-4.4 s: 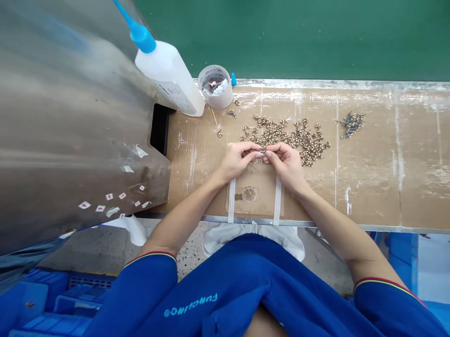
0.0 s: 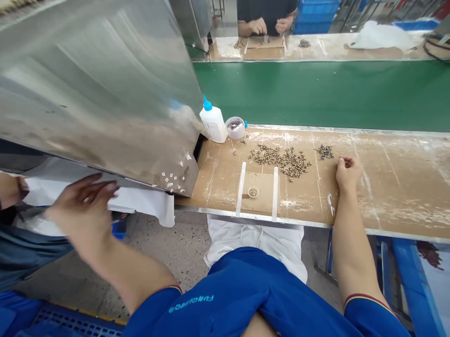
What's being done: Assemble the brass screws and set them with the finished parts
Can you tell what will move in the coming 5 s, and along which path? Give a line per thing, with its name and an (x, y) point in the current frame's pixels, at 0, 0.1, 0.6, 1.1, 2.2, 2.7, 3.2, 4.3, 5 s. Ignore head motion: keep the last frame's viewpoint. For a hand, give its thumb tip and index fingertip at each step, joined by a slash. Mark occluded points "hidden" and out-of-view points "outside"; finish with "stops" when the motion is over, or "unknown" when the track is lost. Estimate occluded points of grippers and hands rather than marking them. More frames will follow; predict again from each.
small blue-tipped screw: hidden hidden (256, 162) (257, 165) (260, 164) (259, 164) (259, 163) (263, 169) (262, 168)
thin wooden toothpick: hidden hidden hidden hidden hidden hidden (253, 186) (266, 163) (265, 163)
left hand: (117, 177)/(104, 180) (113, 206)/(92, 211) (255, 164)/(256, 161) (259, 167)/(256, 165) (260, 165)/(259, 165) (260, 165)/(259, 166) (259, 165)/(259, 165) (262, 172)/(263, 171) (262, 171)/(262, 172)
right hand: (339, 162)/(339, 160) (339, 161)/(338, 160) (339, 161)/(338, 159) (337, 138)/(332, 142) (247, 189)/(247, 189) (247, 190)/(246, 192) (251, 186)/(252, 191) (271, 156)/(271, 159) (267, 158)/(268, 161)

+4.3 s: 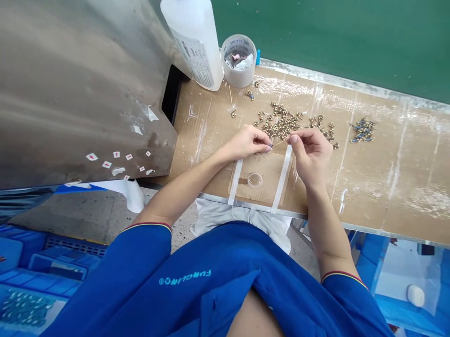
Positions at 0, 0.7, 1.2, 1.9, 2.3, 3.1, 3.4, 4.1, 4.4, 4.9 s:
small blue-tipped screw: (271, 147) (271, 146) (271, 145) (270, 148) (270, 148) (262, 123) (262, 124) (266, 133) (271, 137) (270, 136)
small brass screw head: hidden hidden hidden hidden hidden hidden (265, 136) (273, 135) stops
left hand: (269, 151)/(271, 150) (270, 150)/(269, 151) (270, 151)/(269, 149) (272, 153)/(268, 148) (272, 153)/(267, 148) (265, 125)/(256, 124) (264, 128)/(256, 125) (267, 138)/(262, 134) (270, 141)/(267, 139) (270, 140)/(266, 141)
right hand: (293, 135)/(289, 137) (285, 137)/(283, 139) (284, 138)/(282, 141) (283, 141)/(278, 146) (293, 143)/(289, 146) (269, 143)/(267, 136) (264, 141)/(263, 138) (273, 131)/(272, 140) (279, 128)/(277, 130) (272, 132)/(273, 135)

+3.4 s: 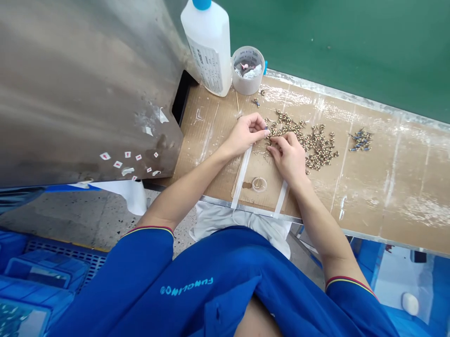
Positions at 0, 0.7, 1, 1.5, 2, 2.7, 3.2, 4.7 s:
small blue-tipped screw: (268, 130) (271, 140) (276, 144) (276, 142) (273, 146) (275, 146) (273, 147) (272, 148)
small brass screw head: (269, 142) (278, 141) (281, 141) (278, 141) (275, 145) (276, 145) (275, 147) (274, 148)
left hand: (269, 134)/(262, 131) (273, 144)/(268, 140) (275, 147)/(272, 145) (275, 146)/(270, 147) (270, 149)/(267, 151) (274, 148)/(271, 148) (271, 150)/(267, 154) (270, 150)/(265, 156)
right hand: (268, 146)/(267, 143) (278, 138)/(276, 146) (285, 135)/(281, 137) (279, 139)/(277, 141) (272, 144)/(275, 149) (272, 143)/(275, 148) (271, 148)/(275, 152) (270, 148)/(276, 152)

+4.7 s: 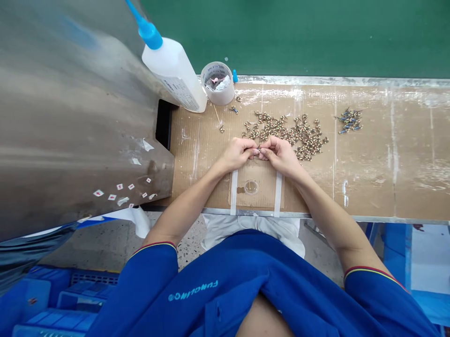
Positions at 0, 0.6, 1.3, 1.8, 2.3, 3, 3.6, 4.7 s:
small blue-tipped screw: (258, 150) (292, 127) hidden hidden hidden hidden hidden hidden
thin wooden toothpick: hidden hidden hidden hidden hidden hidden (249, 187) (263, 166)
small brass screw head: (259, 149) (294, 126) hidden hidden hidden hidden hidden hidden
small blue-tipped screw: hidden hidden hidden hidden hidden (256, 144) (260, 145) (261, 151)
left hand: (256, 152)/(253, 159) (259, 145)/(252, 148) unknown
right hand: (254, 150)/(263, 152) (294, 127)/(293, 131) (359, 137)/(352, 136) (359, 137)/(353, 136) (360, 138)/(354, 137) (359, 138)/(353, 139) (247, 183)/(248, 186) (267, 159)/(265, 162)

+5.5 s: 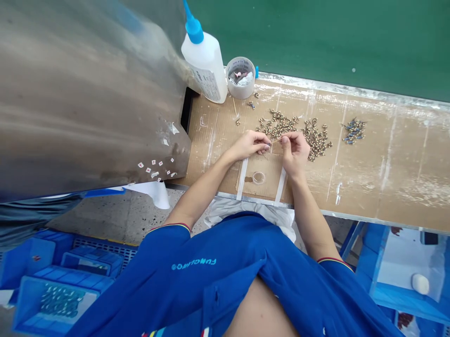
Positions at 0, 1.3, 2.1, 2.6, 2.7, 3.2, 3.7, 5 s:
thin wooden toothpick: (276, 140) (259, 179) hidden hidden hidden hidden hidden hidden
small brass screw head: hidden hidden (301, 161) (277, 139) (275, 138) (273, 139) (270, 144) (268, 147)
right hand: (284, 136)/(280, 138) (262, 181)/(257, 183) (302, 163)/(298, 164) (277, 132)/(276, 132) (277, 135)/(275, 134) (272, 137)/(271, 139) (267, 144)/(272, 148) (266, 147)/(270, 149)

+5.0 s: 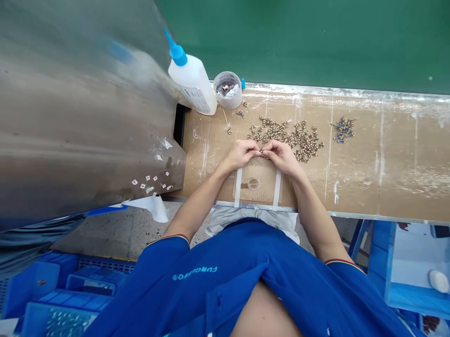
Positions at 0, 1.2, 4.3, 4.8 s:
right hand: (259, 153)/(263, 154) (258, 150)/(263, 153) (342, 157)/(336, 155) (341, 157)/(336, 156)

